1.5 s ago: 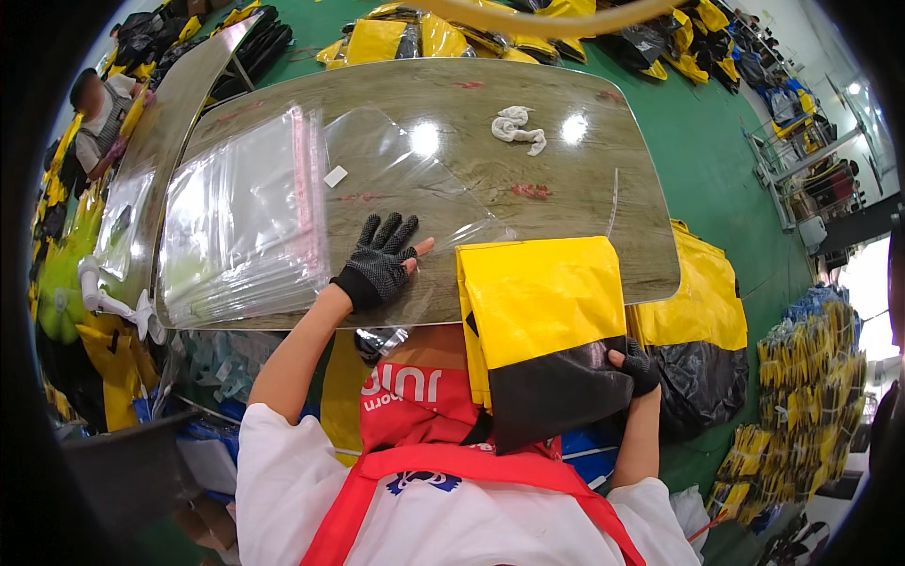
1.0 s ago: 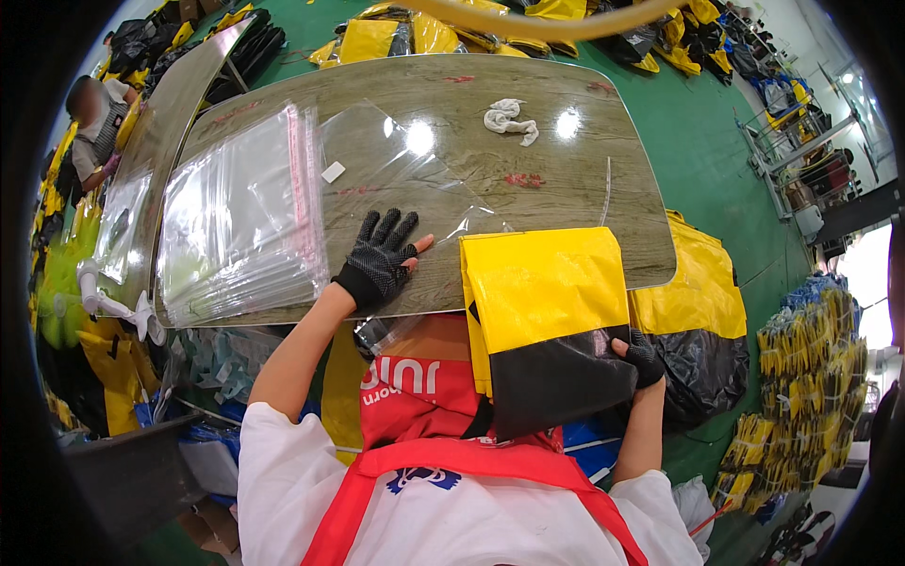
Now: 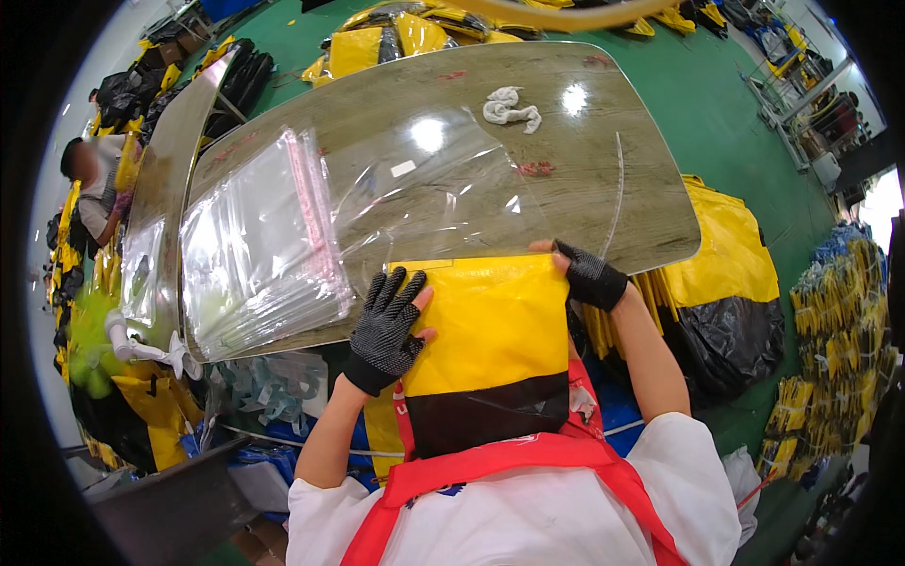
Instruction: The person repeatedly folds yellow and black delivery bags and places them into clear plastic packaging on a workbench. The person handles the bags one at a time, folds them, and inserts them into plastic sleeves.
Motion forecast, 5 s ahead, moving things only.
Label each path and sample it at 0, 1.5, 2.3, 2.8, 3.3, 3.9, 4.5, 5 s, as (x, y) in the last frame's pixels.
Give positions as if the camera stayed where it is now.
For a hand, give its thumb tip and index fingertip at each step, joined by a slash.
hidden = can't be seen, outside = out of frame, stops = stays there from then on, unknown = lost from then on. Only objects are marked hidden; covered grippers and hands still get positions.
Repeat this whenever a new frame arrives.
yellow and black delivery bag: (484, 351) (486, 350) (522, 257) (522, 207) (507, 222) (559, 168) (572, 288) (545, 360)
clear plastic sleeve: (431, 198) (468, 269) (515, 254) (525, 188) (510, 208) (562, 153) (562, 296) (545, 360)
left hand: (428, 329)/(429, 286) (402, 375)/(417, 342) (508, 413)/(509, 391) (425, 270)/(395, 199) (256, 196)/(294, 153) (270, 100)/(329, 96) (583, 267)/(586, 150) (553, 348)/(549, 271)
right hand: (550, 256)/(533, 255) (564, 371)/(541, 334) (581, 326)/(611, 251) (655, 218)/(644, 178) (666, 152)/(641, 134) (750, 86)/(703, 92) (651, 303)/(648, 225) (578, 316)/(577, 276)

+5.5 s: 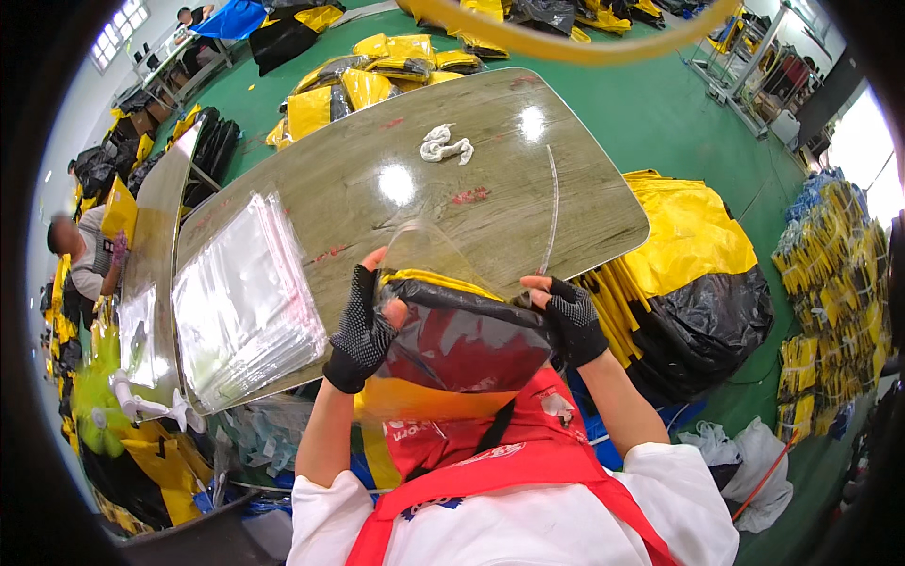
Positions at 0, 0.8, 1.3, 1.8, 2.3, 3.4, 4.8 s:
yellow and black delivery bag: (460, 347) (437, 299) (456, 358) (443, 345) (444, 343) (469, 327) hidden
clear plastic sleeve: (455, 333) (435, 275) (449, 329) (437, 321) (440, 321) (470, 322) hidden
yellow and black delivery bag: (693, 269) (693, 269) (693, 269) (693, 269) (693, 269) (693, 269) (586, 190)
left hand: (403, 296)/(389, 253) (138, 381)/(166, 372) (332, 245)/(354, 241) (352, 239)/(367, 242) (347, 234)/(365, 235) (396, 260)/(401, 228) (384, 73)/(410, 79)
right hand: (535, 300)/(529, 275) (728, 212)/(670, 207) (493, 204)/(494, 221) (357, 234)/(362, 231) (384, 183)/(393, 181) (459, 303)/(441, 265) (438, 429)/(431, 420)

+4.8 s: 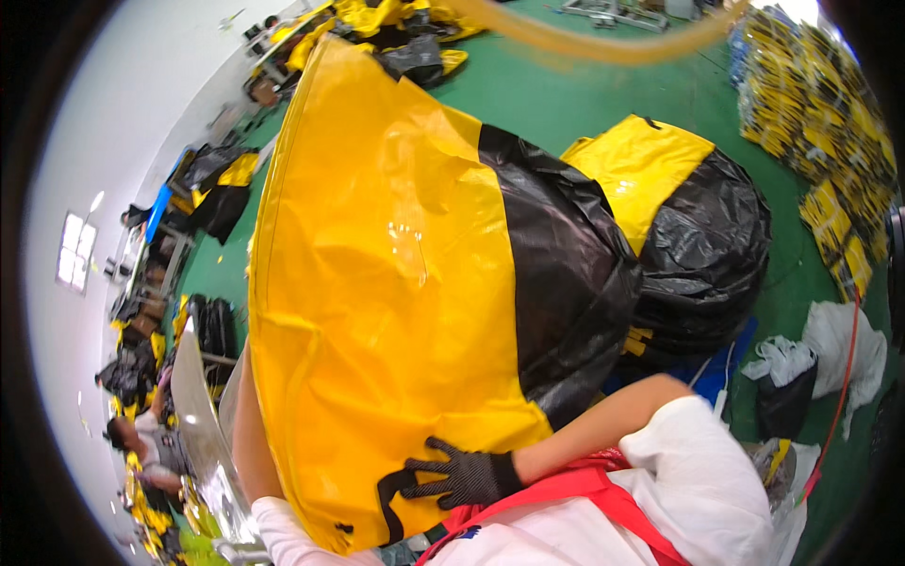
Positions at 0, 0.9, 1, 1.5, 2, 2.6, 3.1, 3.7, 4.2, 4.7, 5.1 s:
yellow and black delivery bag: (431, 283) (378, 372) (388, 370) (386, 359) (377, 358) (361, 375) (374, 346) (391, 367) (392, 410) (376, 402) (391, 375)
left hand: (245, 295)/(275, 269) (307, 472)/(288, 463) (310, 442)/(285, 436) (293, 426)/(282, 429) (295, 433)/(284, 440) (286, 424)/(260, 425) (496, 417)/(489, 371) (432, 319)/(424, 294) (320, 413)/(314, 399) (318, 411)/(298, 378) (377, 436)/(348, 409)
right hand: (446, 508)/(439, 502) (531, 202)/(532, 198) (528, 222)/(541, 228) (517, 173)/(512, 188) (524, 210)/(515, 215) (506, 249)/(486, 213) (394, 190)/(396, 175) (524, 339)/(509, 303) (518, 379)/(511, 362) (439, 345)/(422, 306) (399, 304)/(390, 280)

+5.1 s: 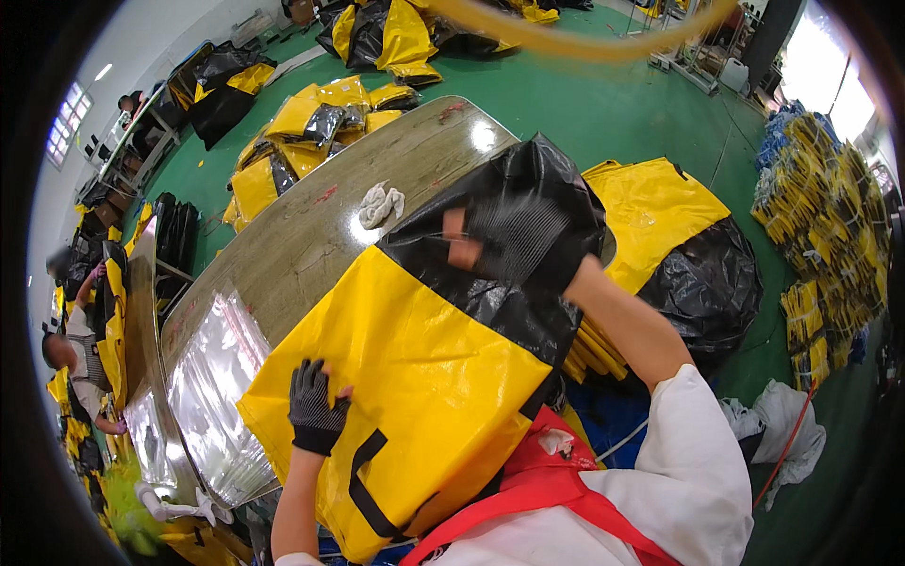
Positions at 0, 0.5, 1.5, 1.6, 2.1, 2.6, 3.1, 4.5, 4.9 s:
yellow and black delivery bag: (431, 340) (445, 316) (433, 368) (427, 376) (418, 359) (409, 369) (426, 355) (442, 357) (450, 355)
left hand: (354, 397)/(327, 358) (384, 323)/(367, 295) (321, 472)/(293, 462) (336, 501)/(341, 489) (331, 489)/(322, 472) (314, 514)/(314, 489) (326, 492)/(328, 475) (307, 493)/(284, 471) (372, 362)/(350, 321)
right hand: (460, 258)/(452, 227) (562, 147)/(579, 151) (533, 227)/(527, 193) (521, 256)/(503, 221) (507, 360)/(478, 337) (510, 305)/(512, 301) (486, 444)/(455, 428) (550, 383)/(539, 381) (564, 383)/(548, 376)

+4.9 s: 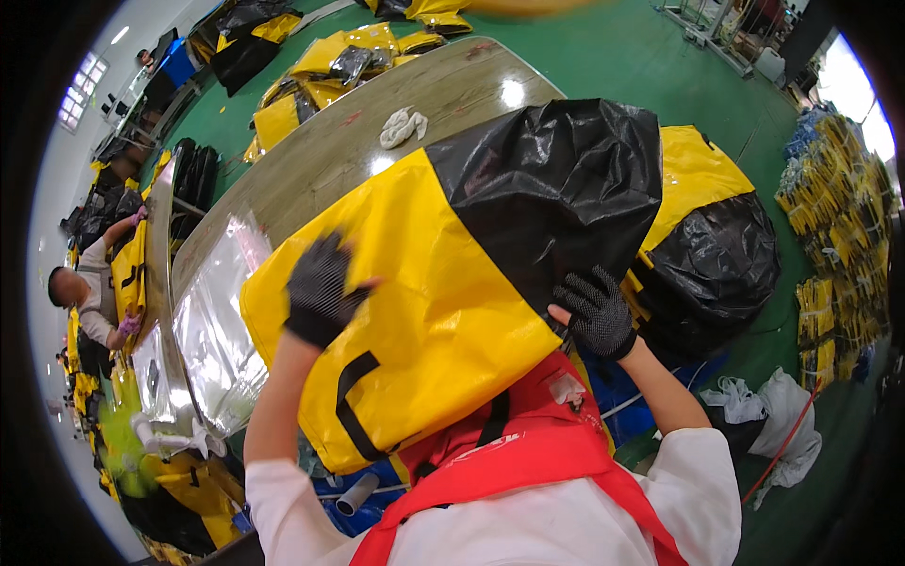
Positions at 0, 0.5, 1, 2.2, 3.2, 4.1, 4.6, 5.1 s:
yellow and black delivery bag: (452, 276) (432, 255) (414, 277) (461, 239) (460, 231) (389, 281) (443, 241) (451, 247)
left hand: (372, 280)/(353, 238) (486, 333)/(505, 294) (275, 396)/(277, 379) (369, 288)/(353, 251) (545, 219)/(529, 169) (265, 327)/(272, 322) (450, 186)/(404, 158) (499, 213)/(500, 171)
right hand: (569, 316)/(553, 307) (472, 189)/(495, 178) (501, 184)/(515, 181) (564, 161)/(576, 161) (621, 147)/(623, 141) (395, 282)/(388, 243) (415, 298)/(407, 271) (440, 314)/(434, 302)

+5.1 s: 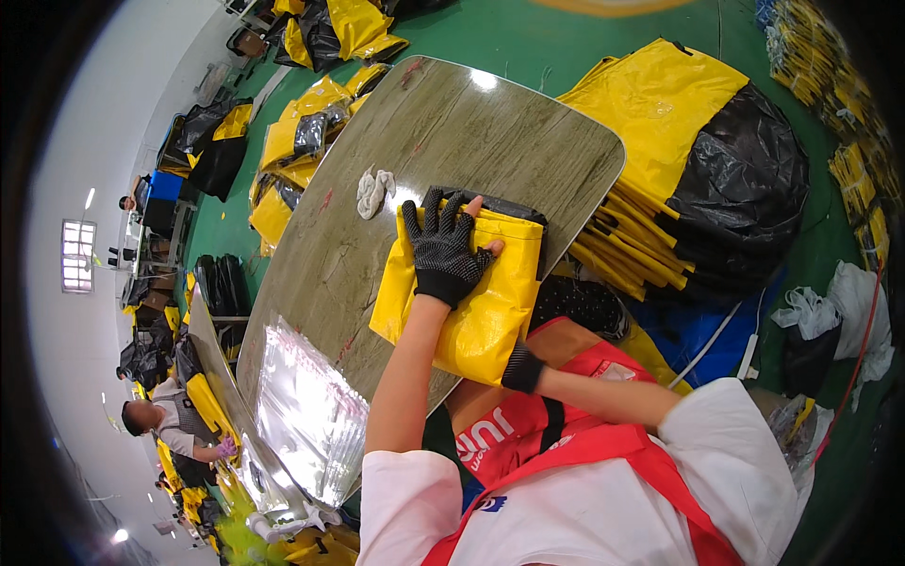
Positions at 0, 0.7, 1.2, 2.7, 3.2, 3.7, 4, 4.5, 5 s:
yellow and black delivery bag: (464, 290) (505, 327) (468, 297) (461, 396) (461, 412) (470, 409) (493, 391) (491, 398) (511, 394)
clear plastic sleeve: hidden hidden hidden (342, 354) (366, 310) (396, 303) (410, 301) (410, 313) (468, 339)
left hand: (494, 241)/(478, 199) (462, 280)/(463, 247) (470, 343)/(457, 340) (399, 394)/(391, 364) (416, 411)/(395, 384) (389, 411)/(373, 391) (428, 395)/(439, 388) (402, 399)/(418, 385) (504, 475)/(509, 457)
right hand: (480, 352)/(472, 341) (548, 285)/(529, 272) (517, 303)/(503, 283) (532, 392)/(515, 364) (464, 292)/(473, 296) (519, 356)/(525, 345) (513, 320)/(516, 323) (512, 321)/(509, 312) (606, 414)/(592, 380)

